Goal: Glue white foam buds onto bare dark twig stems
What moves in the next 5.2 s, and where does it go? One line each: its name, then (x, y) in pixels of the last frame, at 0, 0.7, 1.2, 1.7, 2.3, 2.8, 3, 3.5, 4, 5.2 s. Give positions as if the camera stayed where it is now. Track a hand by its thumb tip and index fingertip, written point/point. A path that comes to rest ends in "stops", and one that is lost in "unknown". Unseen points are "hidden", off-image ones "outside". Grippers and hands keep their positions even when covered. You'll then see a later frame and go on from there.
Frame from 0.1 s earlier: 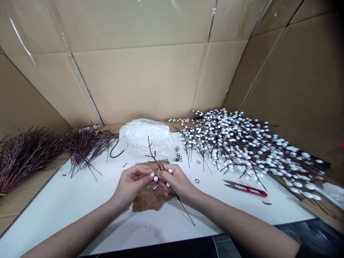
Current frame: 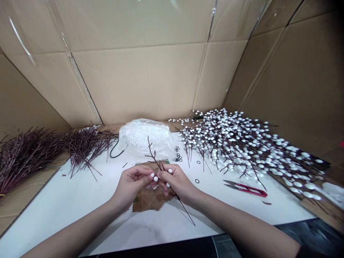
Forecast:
dark branching twig stem: (166, 178) (164, 178) (164, 178) (164, 179) (164, 179) (164, 179) (164, 180) (163, 175) (157, 173) (170, 184)
white foam bud: (152, 175) (151, 175) (150, 175) (151, 177) (151, 176) (152, 177) (152, 178) (152, 173) (148, 168) hidden
left hand: (153, 176)/(151, 175) (152, 176)/(148, 178) (151, 176)/(149, 178) (152, 178)/(149, 180) (151, 177)/(148, 179) (152, 180)/(148, 182) (153, 181)/(148, 182) (152, 174)/(150, 173) (148, 170)/(149, 170) (148, 172)/(152, 170)
right hand: (158, 175)/(159, 182) (156, 174)/(159, 183) (154, 175)/(158, 184) (154, 174)/(159, 183) (154, 175)/(159, 184) (154, 176)/(160, 184) (154, 176)/(159, 184) (155, 171)/(157, 180) (160, 163)/(156, 175) (166, 174)/(167, 177)

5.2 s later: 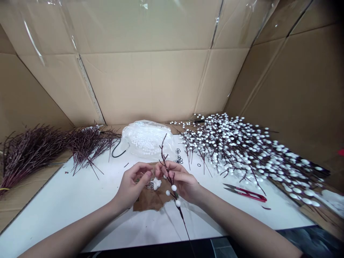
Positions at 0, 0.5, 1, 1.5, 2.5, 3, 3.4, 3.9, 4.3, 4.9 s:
dark branching twig stem: (172, 183) (172, 185) (171, 183) (170, 183) (174, 177) (176, 177) (182, 176) (180, 175) (175, 181) (173, 182)
white foam bud: hidden hidden hidden hidden hidden hidden hidden (151, 150) (157, 164) (158, 167)
left hand: (151, 171)/(154, 170) (155, 180)/(161, 175) (149, 176)/(154, 172) (150, 172)/(162, 168) (147, 150)/(151, 150) (148, 149)/(151, 149) (151, 150)/(152, 151) (153, 150)/(152, 150) (158, 166)/(158, 162) (158, 168)/(159, 165)
right hand: (169, 174)/(170, 177) (170, 175)/(169, 177) (170, 172)/(170, 175) (168, 174)/(166, 175) (167, 159)/(168, 161) (169, 158)/(170, 160) (175, 157)/(176, 163) (171, 160)/(175, 165) (164, 166)/(169, 171) (161, 170)/(162, 174)

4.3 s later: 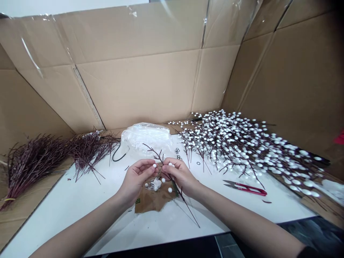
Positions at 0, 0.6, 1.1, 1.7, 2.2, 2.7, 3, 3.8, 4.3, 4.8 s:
dark branching twig stem: (173, 181) (171, 182) (172, 182) (173, 184) (171, 185) (169, 185) (169, 185) (169, 185) (167, 185) (172, 188)
white foam bud: (155, 166) (155, 168) (155, 170) (156, 172) (156, 172) (154, 171) (154, 172) (155, 173) (155, 170) (160, 173)
left hand: (156, 167)/(156, 163) (156, 169)/(157, 166) (156, 170)/(157, 168) (156, 171)/(158, 170) (156, 172)/(158, 170) (155, 171)/(155, 170) (154, 171)/(155, 170) (155, 172)/(155, 172) (155, 170)/(155, 170) (158, 173)/(159, 169)
right hand: (161, 167)/(166, 171) (159, 170)/(160, 175) (160, 171)/(160, 176) (159, 172)/(162, 178) (159, 174)/(161, 179) (158, 172)/(159, 180) (158, 172)/(160, 180) (157, 173)/(157, 180) (157, 171)/(158, 179) (161, 166)/(162, 168)

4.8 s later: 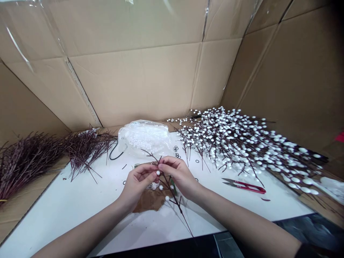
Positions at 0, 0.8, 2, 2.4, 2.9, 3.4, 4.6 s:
white foam bud: hidden hidden (149, 165) (149, 167) (151, 169) stops
left hand: (156, 173)/(157, 169) (140, 151)/(142, 151) (149, 167)/(148, 162) (152, 169)/(152, 167) (152, 170)/(153, 168) stops
right hand: (159, 165)/(160, 167) (160, 160)/(162, 167) (157, 166)/(161, 171) (156, 170)/(162, 174) (156, 172)/(163, 176) (156, 172)/(162, 176) (154, 174)/(160, 178)

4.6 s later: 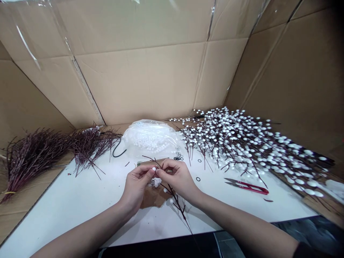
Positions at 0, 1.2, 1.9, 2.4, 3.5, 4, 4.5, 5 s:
dark branching twig stem: (173, 191) (175, 185) (178, 188) (173, 192) (178, 194) stops
white foam bud: hidden (164, 168) (168, 173) (164, 186) (167, 192) stops
white foam bud: (154, 169) (160, 159) (164, 162) (158, 178) (156, 186) stops
white foam bud: hidden hidden hidden (154, 172) (155, 181) stops
left hand: (155, 169)/(155, 167) (150, 149)/(151, 150) (151, 155)/(152, 155) (154, 172)/(153, 170) (157, 183)/(153, 180) (156, 183)/(152, 182) (156, 183)/(153, 183) (156, 182)/(154, 178)
right hand: (157, 171)/(164, 176) (163, 161)/(166, 169) (166, 163)/(165, 168) (158, 178)/(162, 183) (158, 187)/(165, 188) (158, 188)/(165, 188) (159, 188)/(165, 189) (161, 187)/(169, 188)

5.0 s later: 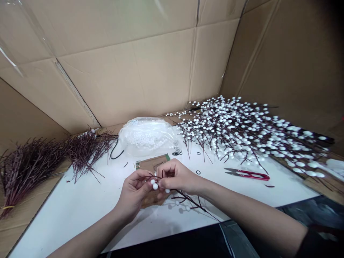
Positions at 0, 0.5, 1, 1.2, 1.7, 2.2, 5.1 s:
dark branching twig stem: (178, 191) (179, 193) (179, 195) (179, 195) (176, 191) (175, 189) (179, 179)
white foam bud: (167, 191) hidden hidden hidden (163, 189) hidden (168, 166)
white foam bud: (155, 186) (155, 188) (155, 191) (154, 192) (152, 184) (154, 180) (164, 156)
white foam bud: (153, 182) (153, 183) (154, 186) (154, 186) (152, 180) (152, 174) (161, 155)
left hand: (154, 181)/(151, 177) (153, 182)/(150, 185) (154, 185)/(148, 191) (156, 187)/(149, 191) (151, 180)/(152, 176) (137, 182)/(138, 184) (115, 158)/(122, 153)
right hand: (158, 186)/(167, 186) (159, 189)/(167, 188) (159, 192)/(166, 189) (157, 192)/(166, 190) (154, 183)/(163, 185) (157, 174)/(166, 179) (163, 153)/(163, 155)

